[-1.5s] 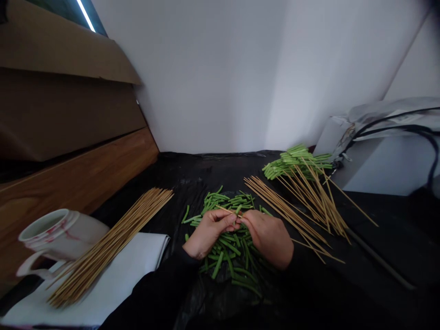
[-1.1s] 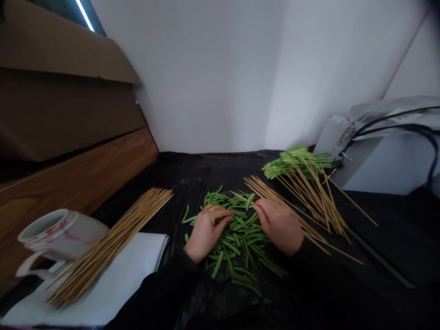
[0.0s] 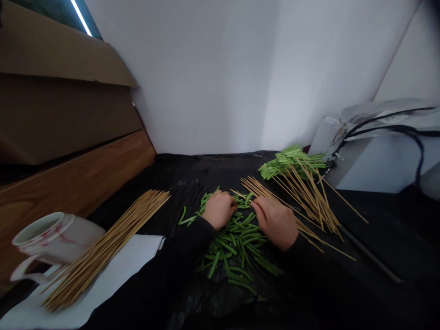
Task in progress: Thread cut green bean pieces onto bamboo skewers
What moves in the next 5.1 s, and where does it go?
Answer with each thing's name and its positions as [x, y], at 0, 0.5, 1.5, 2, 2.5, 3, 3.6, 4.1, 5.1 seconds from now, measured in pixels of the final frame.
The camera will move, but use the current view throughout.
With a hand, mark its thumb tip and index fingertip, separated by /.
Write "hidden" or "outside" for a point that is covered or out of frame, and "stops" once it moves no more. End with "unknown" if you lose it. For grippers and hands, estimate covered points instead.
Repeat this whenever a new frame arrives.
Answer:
bamboo skewer: [290, 223] [289, 223] [279, 228] [281, 228] [283, 231] [281, 232] stops
green bean piece: [248, 199] [247, 199] [238, 210] [239, 211] [239, 211] [239, 213] stops
green bean piece: hidden [223, 198] [217, 198] [217, 200] [219, 201] [222, 203] [223, 204] [225, 206] [232, 214]
left hand: [236, 209]/[237, 211] [227, 201]/[229, 198] [218, 202]/[220, 197] [219, 204]/[217, 199] [221, 206]/[219, 202] [222, 208]/[221, 204] [224, 210]/[223, 205] [227, 212]/[225, 209] [234, 219]/[232, 216]
right hand: [255, 204]/[255, 208] [254, 205]/[253, 209] [247, 215]/[243, 217] [249, 216]/[244, 217] [248, 217]/[244, 221] [247, 217]/[244, 223] [247, 218]/[245, 225] [245, 218]/[245, 227] [245, 221]/[244, 229]

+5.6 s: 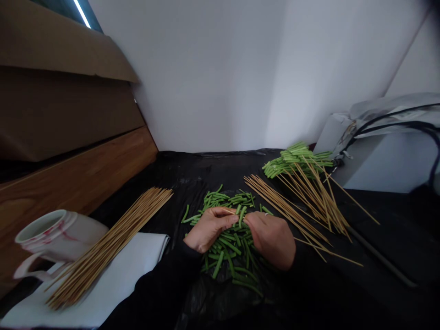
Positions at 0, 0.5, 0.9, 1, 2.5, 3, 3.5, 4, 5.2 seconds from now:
bamboo skewer: [289, 236] [281, 227] [286, 223] [287, 223] [283, 227] [283, 226] [283, 227] [285, 228] [281, 233]
green bean piece: [242, 215] [237, 206] [244, 198] [245, 198] [239, 203] [239, 204] [239, 205] [239, 208] [237, 209]
green bean piece: [238, 213] [232, 204] [240, 196] [240, 196] [235, 202] [235, 203] [235, 204] [235, 206] [232, 207]
left hand: [240, 219]/[237, 215] [229, 206]/[230, 204] [226, 210]/[227, 211] [227, 215]/[228, 216] [219, 199]/[221, 194] [219, 198]/[221, 193] [220, 200]/[220, 195] stops
right hand: [250, 222]/[249, 230] [252, 216]/[247, 217] [257, 208]/[254, 208] [257, 208]/[254, 209] [254, 214]/[248, 213] [254, 215]/[248, 213] [255, 217]/[247, 215] [254, 217]/[248, 218] [250, 217]/[248, 224]

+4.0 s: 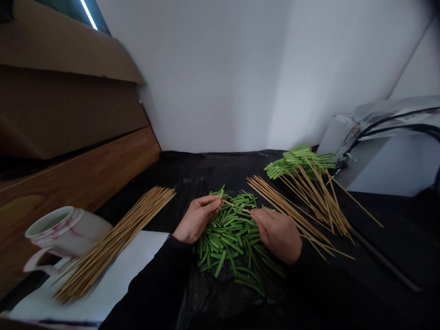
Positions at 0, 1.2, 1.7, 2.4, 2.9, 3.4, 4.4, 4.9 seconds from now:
green bean piece: [241, 208] [239, 209] [240, 210] [240, 211] [240, 211] [239, 210] [240, 210] [248, 200]
green bean piece: [237, 206] [235, 207] [236, 208] [237, 209] [236, 209] [236, 208] [236, 208] [244, 198]
green bean piece: [221, 196] [223, 197] [225, 199] [227, 200] [233, 206] [232, 205] [233, 206] [241, 196]
left hand: [224, 202]/[225, 198] [225, 202]/[225, 197] [225, 204]/[225, 200] [230, 207]/[228, 205] [233, 208]/[234, 207] [232, 205]/[234, 205] [233, 207]/[234, 206] [227, 201]/[231, 201]
right hand: [257, 218]/[250, 218] [253, 217]/[250, 224] [254, 218]/[250, 223] [253, 219]/[251, 226] [252, 218]/[250, 225] [251, 218]/[250, 224] [252, 217]/[250, 223] [259, 210]/[256, 211]

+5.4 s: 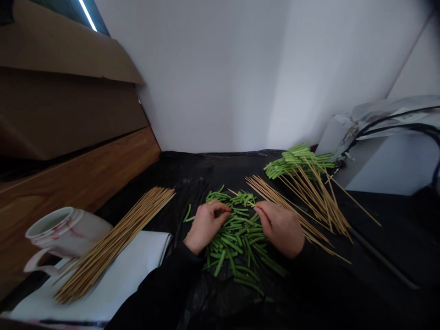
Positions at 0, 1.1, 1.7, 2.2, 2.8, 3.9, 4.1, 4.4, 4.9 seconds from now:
bamboo skewer: [288, 225] [285, 226] [284, 228] [285, 229] [286, 232] [286, 235] stops
green bean piece: [247, 200] [246, 200] [241, 206] [241, 206] [241, 208] [240, 210] stops
green bean piece: [244, 198] [242, 198] [238, 204] [237, 205] [238, 206] [236, 208] stops
green bean piece: [241, 196] [239, 196] [235, 202] [234, 203] [234, 205] stops
left hand: [229, 213]/[231, 213] [224, 204]/[225, 197] [223, 200]/[226, 193] [221, 199]/[225, 193] [223, 201]/[227, 198] [223, 202]/[224, 200] [223, 202]/[225, 201] [224, 202]/[226, 201] [225, 202]/[229, 202]
right hand: [258, 209]/[255, 210] [257, 211]/[254, 211] [254, 215]/[249, 216] [254, 215]/[249, 216] [254, 216]/[250, 220] [252, 217]/[249, 224] stops

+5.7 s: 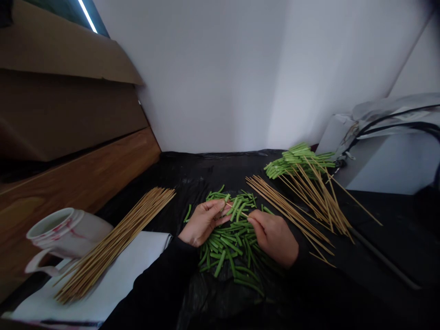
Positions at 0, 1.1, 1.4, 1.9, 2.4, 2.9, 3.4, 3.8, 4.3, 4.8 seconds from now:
bamboo skewer: [280, 235] [281, 231] [290, 228] [292, 227] [288, 227] [284, 231] [284, 230] [285, 233] stops
green bean piece: [240, 211] [242, 205] [248, 201] [248, 200] [248, 198] [240, 208] [241, 208] [241, 210] stops
green bean piece: [236, 209] [238, 204] [244, 199] [245, 198] [244, 196] [236, 206] [236, 206] [237, 208] stops
green bean piece: [234, 207] [235, 202] [241, 197] [241, 196] [241, 195] [233, 205] [233, 204] [233, 206] stops
green bean piece: [227, 200] [232, 201] [237, 196] [238, 195] [238, 194] [229, 204] stops
green bean piece: hidden hidden hidden [235, 250] [222, 198] [217, 198] [218, 198] [219, 199] [222, 199] [224, 200]
left hand: [226, 203]/[229, 203] [225, 201]/[229, 198] [225, 207]/[224, 210] [236, 252]/[235, 247] [223, 204]/[223, 200] [218, 199]/[219, 196] [219, 200]/[220, 196] [221, 201]/[222, 199] [223, 203]/[225, 201] [224, 205]/[226, 203]
right hand: [251, 219]/[250, 227] [253, 214]/[250, 219] [258, 210]/[257, 214] [259, 208]/[258, 213] [260, 210]/[255, 209] [255, 218]/[247, 217] [255, 218]/[247, 217] [255, 219]/[247, 219] [256, 219]/[248, 221] [254, 220]/[249, 224]

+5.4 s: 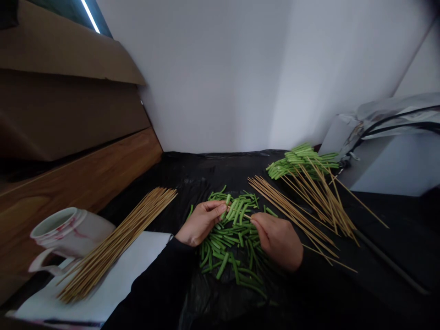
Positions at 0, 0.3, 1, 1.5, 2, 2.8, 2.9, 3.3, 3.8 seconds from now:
green bean piece: [243, 214] [243, 214] [243, 214] [243, 211] [244, 208] [248, 201] [248, 201] [246, 205] [243, 209]
green bean piece: [239, 212] [239, 212] [239, 212] [239, 209] [241, 205] [245, 200] [245, 199] [242, 203] [239, 207]
green bean piece: [235, 210] [235, 210] [235, 210] [235, 207] [238, 204] [241, 198] [241, 197] [238, 201] [235, 206]
green bean piece: [232, 208] [233, 208] [232, 208] [232, 206] [235, 202] [239, 197] [239, 196] [235, 200] [233, 204]
green bean piece: [228, 203] [228, 203] [229, 203] [229, 203] [232, 199] [235, 195] [235, 195] [233, 198] [229, 203]
left hand: [228, 207]/[230, 206] [228, 207]/[230, 207] [230, 208]/[230, 207] [227, 203]/[230, 202] [231, 209]/[230, 205] [233, 220]/[233, 219] [232, 219]/[233, 219] [222, 200]/[222, 197] [222, 201]/[222, 197]
right hand: [255, 221]/[252, 228] [255, 221]/[251, 228] [255, 222]/[252, 228] [255, 218]/[251, 221] [256, 216]/[252, 219] [260, 212]/[257, 213] [260, 211]/[257, 213] [258, 214]/[253, 216] [256, 217]/[251, 220]

